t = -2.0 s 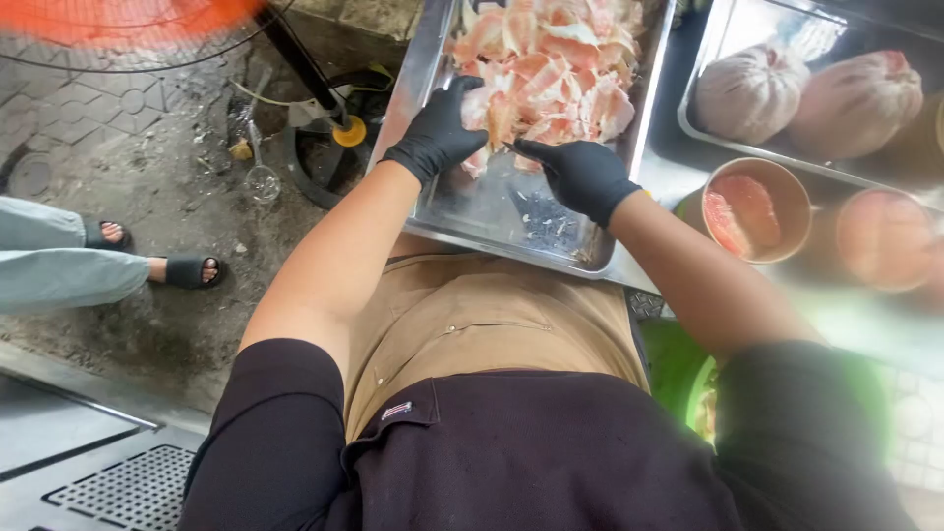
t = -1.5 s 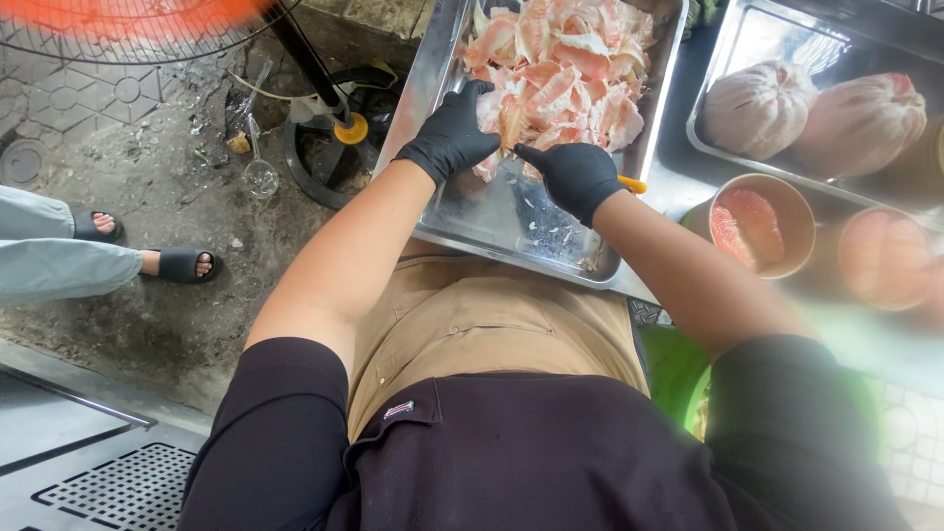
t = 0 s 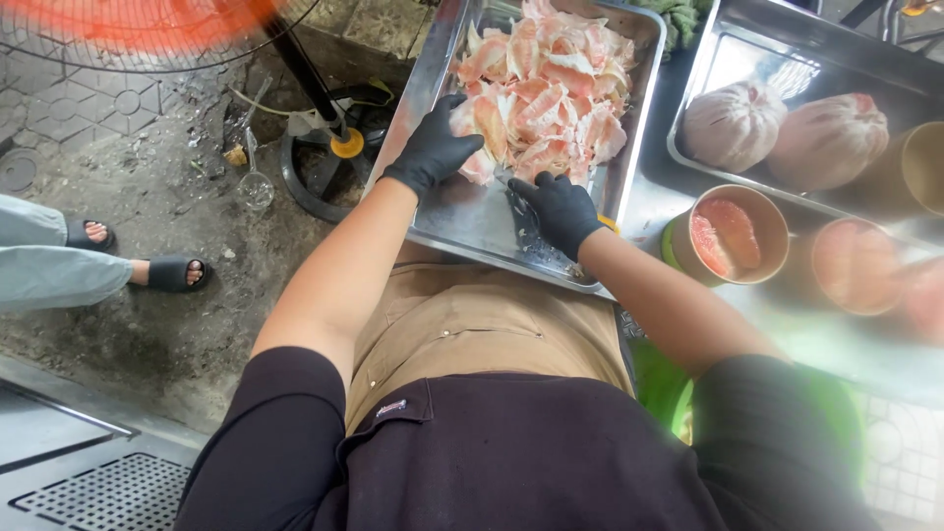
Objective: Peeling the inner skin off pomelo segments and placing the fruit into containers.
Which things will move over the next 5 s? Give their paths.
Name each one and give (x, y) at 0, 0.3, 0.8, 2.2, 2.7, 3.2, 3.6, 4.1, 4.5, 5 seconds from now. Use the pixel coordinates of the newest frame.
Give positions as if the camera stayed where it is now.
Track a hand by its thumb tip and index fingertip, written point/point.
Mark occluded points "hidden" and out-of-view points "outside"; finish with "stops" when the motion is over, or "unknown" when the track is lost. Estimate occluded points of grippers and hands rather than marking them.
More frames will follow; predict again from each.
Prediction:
yellow-handled knife: (568, 207) (533, 217) stops
pomelo section with membrane: (481, 133) (495, 152) (513, 154) (616, 165) (615, 180) (568, 159) (499, 150) (489, 140) (467, 136) (439, 112)
smaller pomelo section with membrane: hidden hidden hidden hidden hidden hidden hidden hidden (514, 131) (502, 208)
peeled pink pomelo segment: hidden (515, 133) (531, 125) (742, 155) (709, 228) (714, 241) stops
left hand: (481, 143)/(465, 100) (495, 148)/(476, 109) (511, 165)/(502, 117) (585, 148)/(611, 113) (583, 162)/(614, 125) (551, 141)/(565, 105) (484, 124)/(485, 111) (451, 106)/(459, 116) (425, 96)/(454, 97) (360, 85)/(398, 74)
right hand: (541, 208)/(511, 183) (507, 141)/(535, 82) (535, 129)/(527, 97) (777, 105)/(754, 121) (704, 207)/(716, 208) (625, 136)/(630, 106) (523, 100)/(512, 104) (557, 87)/(517, 90) (521, 96)/(514, 91) (496, 170)/(511, 155)

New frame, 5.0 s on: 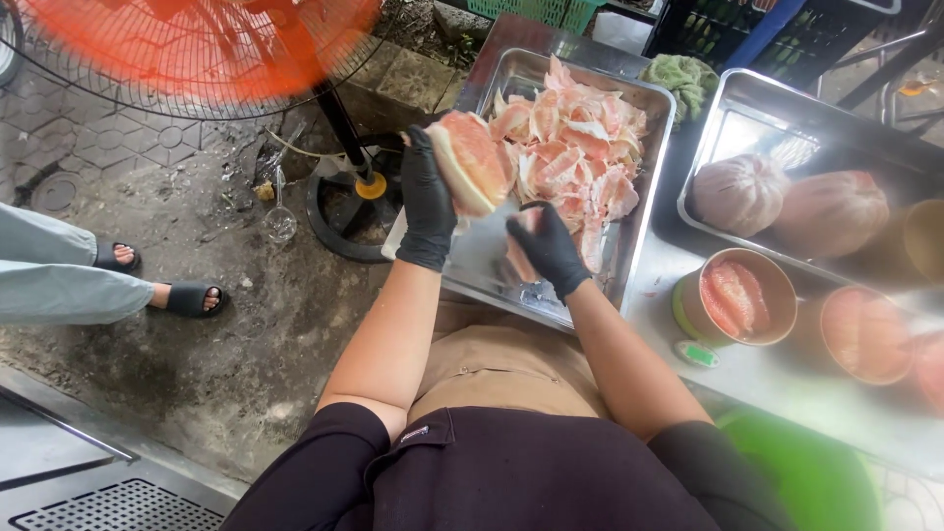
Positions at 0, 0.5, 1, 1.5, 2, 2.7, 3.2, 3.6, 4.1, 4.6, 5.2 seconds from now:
pomelo section with membrane: (470, 162) (501, 192) (499, 197) (506, 202) (500, 188) (504, 181) (482, 197) (485, 205) (488, 215) stops
smaller pomelo section with membrane: (522, 251) hidden hidden hidden (529, 232) stops
peeled pink pomelo segment: hidden hidden hidden (523, 191) (530, 177) (551, 173) (597, 194) (569, 193) (765, 238) (791, 300) (779, 297)
left hand: (403, 138)/(435, 127) (483, 159)/(489, 150) (480, 160)/(496, 165) (485, 161)/(498, 159) (466, 143)/(489, 163) (522, 191)/(509, 157) (501, 199)/(486, 157) (559, 222)/(540, 164) (539, 284)/(530, 255) (550, 283)/(546, 263) (549, 277)/(544, 252)
right hand: (517, 215)/(532, 201) (498, 169)/(521, 124) (513, 172)/(516, 136) (533, 163)/(523, 146) (549, 145)/(546, 125) (540, 166)/(538, 136) (594, 175)/(567, 162) (567, 168)/(558, 153) (705, 198)/(672, 186) (736, 273)/(727, 257) (738, 272)/(745, 260)

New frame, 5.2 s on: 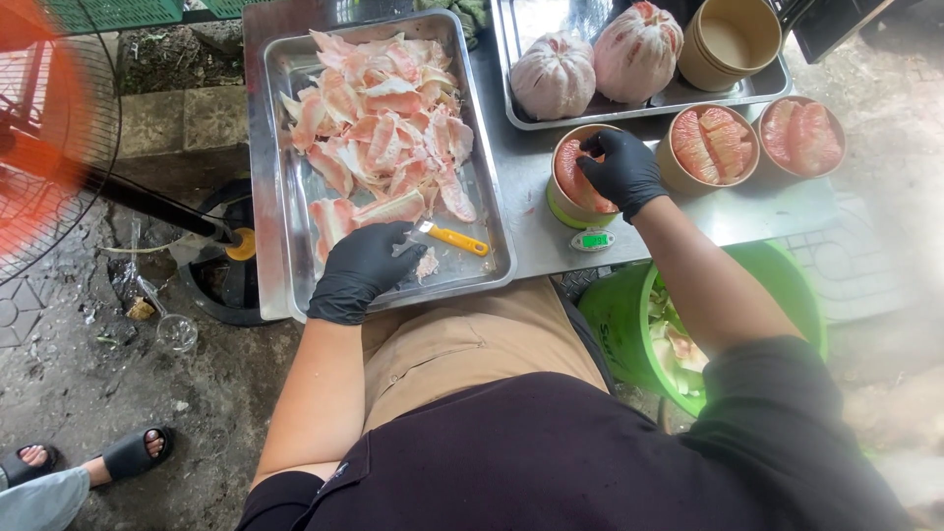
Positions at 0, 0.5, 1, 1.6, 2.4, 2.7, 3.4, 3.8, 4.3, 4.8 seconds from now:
yellow-handled knife: (432, 229) (432, 229) (432, 229) (471, 215) (366, 225) (342, 220) (336, 205) (339, 202) (341, 200) (335, 180)
pomelo section with membrane: (332, 224) (332, 224) (325, 222) (372, 214) (296, 173) (321, 166) (327, 182) (320, 198) (336, 203) (331, 209)
peeled pink pomelo segment: (578, 174) (511, 197) stops
left hand: (423, 251)/(408, 230) (303, 217)/(302, 218) (339, 213)/(303, 193) (400, 229)/(374, 202) (281, 170)/(319, 153) (308, 164)/(338, 150) (300, 176)/(324, 150) (341, 193)/(322, 162) (309, 199)/(321, 178) (316, 185)/(333, 164)
right hand: (583, 152)/(583, 139) (576, 181)/(577, 168) (458, 224)/(454, 210) (476, 231)/(469, 207) (385, 239)/(341, 196) (356, 234)/(313, 182) (361, 222)/(315, 172) (365, 217)/(324, 175) (364, 212)/(321, 167) (360, 196)/(317, 145)

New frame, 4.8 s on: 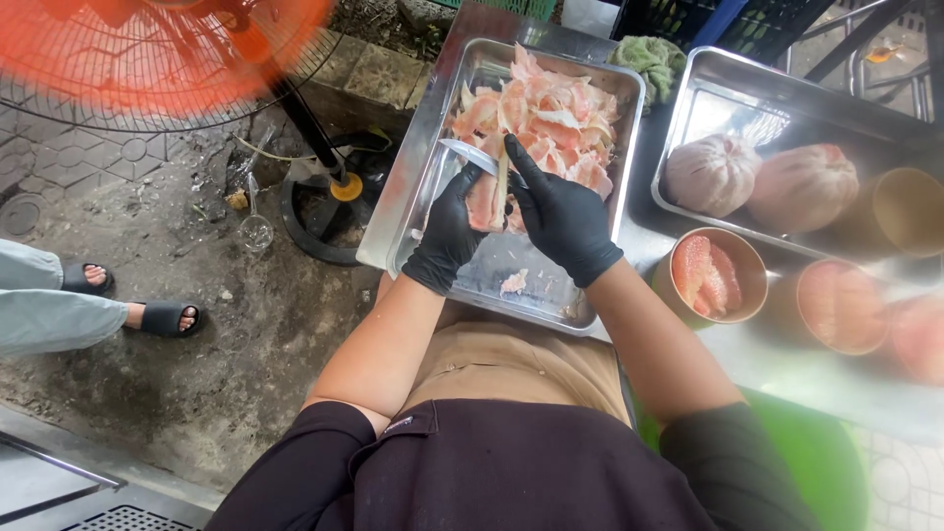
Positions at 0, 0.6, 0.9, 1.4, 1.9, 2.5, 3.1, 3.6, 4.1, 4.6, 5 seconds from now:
yellow-handled knife: (501, 171) (503, 175) (508, 166) (551, 168) (535, 175) (549, 180) (521, 162) (551, 155) (523, 180) (565, 168) (546, 210)
pomelo section with membrane: (490, 195) (492, 199) (491, 198) (490, 190) (482, 195) (502, 178) (479, 184) (504, 188) (490, 203) (502, 195) (417, 116)
left hand: (478, 168)/(500, 156) (484, 185)/(495, 167) (467, 171)/(492, 165) (477, 173)/(492, 163) (483, 204)/(469, 156) (494, 183)/(485, 150) (472, 194)/(465, 163) (492, 186)/(495, 162) (483, 193)/(479, 167) (508, 198)/(501, 163) (382, 113)/(403, 87)
right hand: (517, 195)/(512, 138) (516, 194)/(519, 128) (522, 188)/(517, 132) (560, 160)/(553, 183) (508, 198)/(515, 144) (524, 188)/(524, 175) (509, 186)/(505, 182) (529, 178)/(524, 175) (509, 193)/(512, 194) (544, 177)/(542, 189) (533, 204)/(539, 210)

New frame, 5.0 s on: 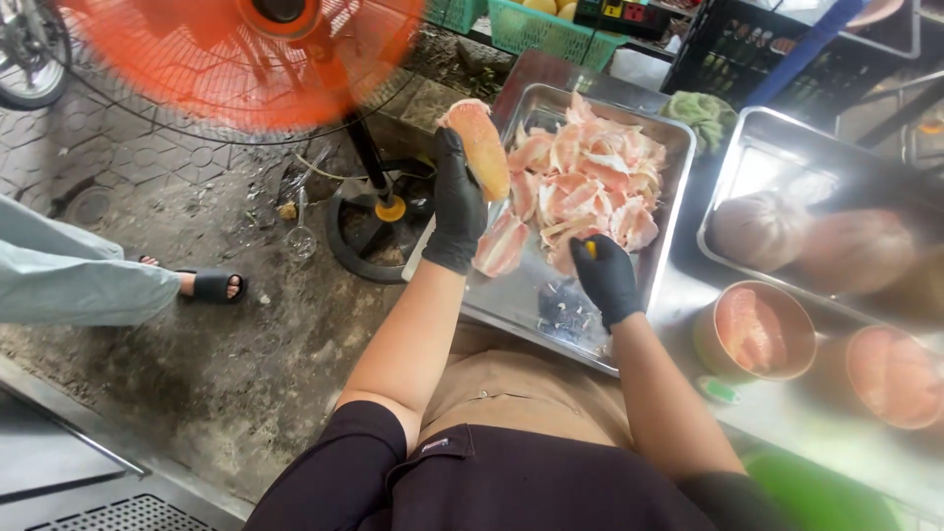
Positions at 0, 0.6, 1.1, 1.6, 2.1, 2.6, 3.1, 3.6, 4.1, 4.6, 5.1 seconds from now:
pomelo section with membrane: (478, 148) (520, 174) (525, 193) (532, 189) (529, 190) (535, 191) (531, 195) (557, 208) (550, 212) (555, 221) (536, 216)
peeled pink pomelo segment: hidden hidden hidden (553, 183) (560, 183) (566, 185) (772, 242) (775, 301) (757, 312) (774, 313) hidden
left hand: (447, 143)/(467, 120) (515, 175)/(524, 153) (508, 184)/(528, 174) (553, 198)/(533, 164) (519, 172)/(516, 160) (516, 179)/(509, 160) (517, 169)/(546, 163) (545, 179)/(571, 179) (537, 185)/(565, 183) (542, 191)/(569, 192) (506, 199)/(525, 184)
right hand: (577, 239)/(581, 246) (534, 187)/(554, 136) (542, 191)/(555, 154) (548, 181)/(549, 149) (578, 158)/(568, 138) (584, 158)/(573, 150) (766, 222)/(752, 213) (768, 276)/(782, 285) (760, 291)/(772, 267) (760, 321)/(790, 289) (695, 245)/(704, 220)

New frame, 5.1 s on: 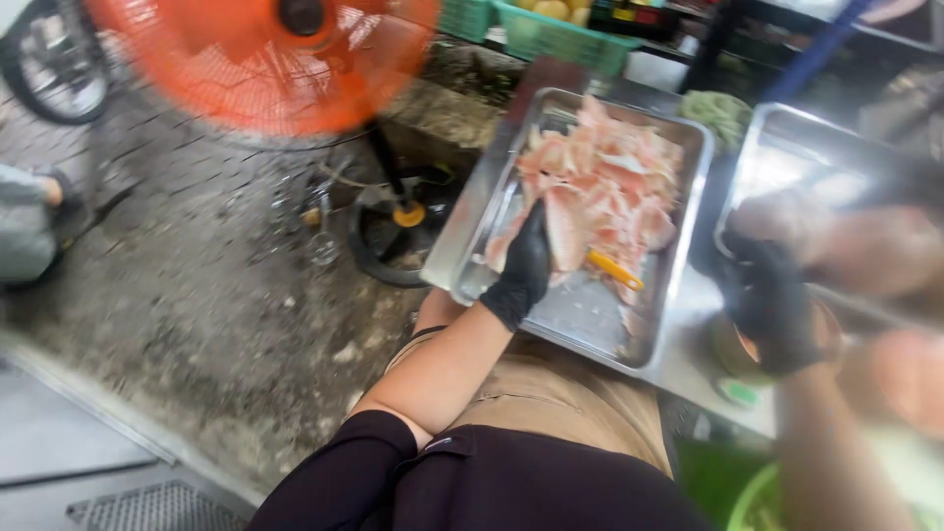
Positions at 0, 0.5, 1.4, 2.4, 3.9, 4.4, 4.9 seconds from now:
yellow-handled knife: (593, 257) (593, 257) (593, 257) (597, 247) (570, 198) (559, 207) (585, 233)
pomelo section with membrane: (563, 224) (521, 228) (523, 193) (509, 187) (525, 208) (529, 203) (536, 213)
left hand: (535, 206)/(554, 192) (490, 211)/(518, 206) (498, 193)/(507, 165) (486, 166)/(508, 151) (492, 182)/(512, 177) (540, 206)/(517, 175) (518, 194)/(544, 181)
right hand: (725, 261)/(736, 236) (590, 226)/(586, 213) (688, 206)/(658, 223) (600, 270)/(603, 227) (544, 225)/(545, 215) (550, 219)/(553, 206) (582, 214)/(577, 203)

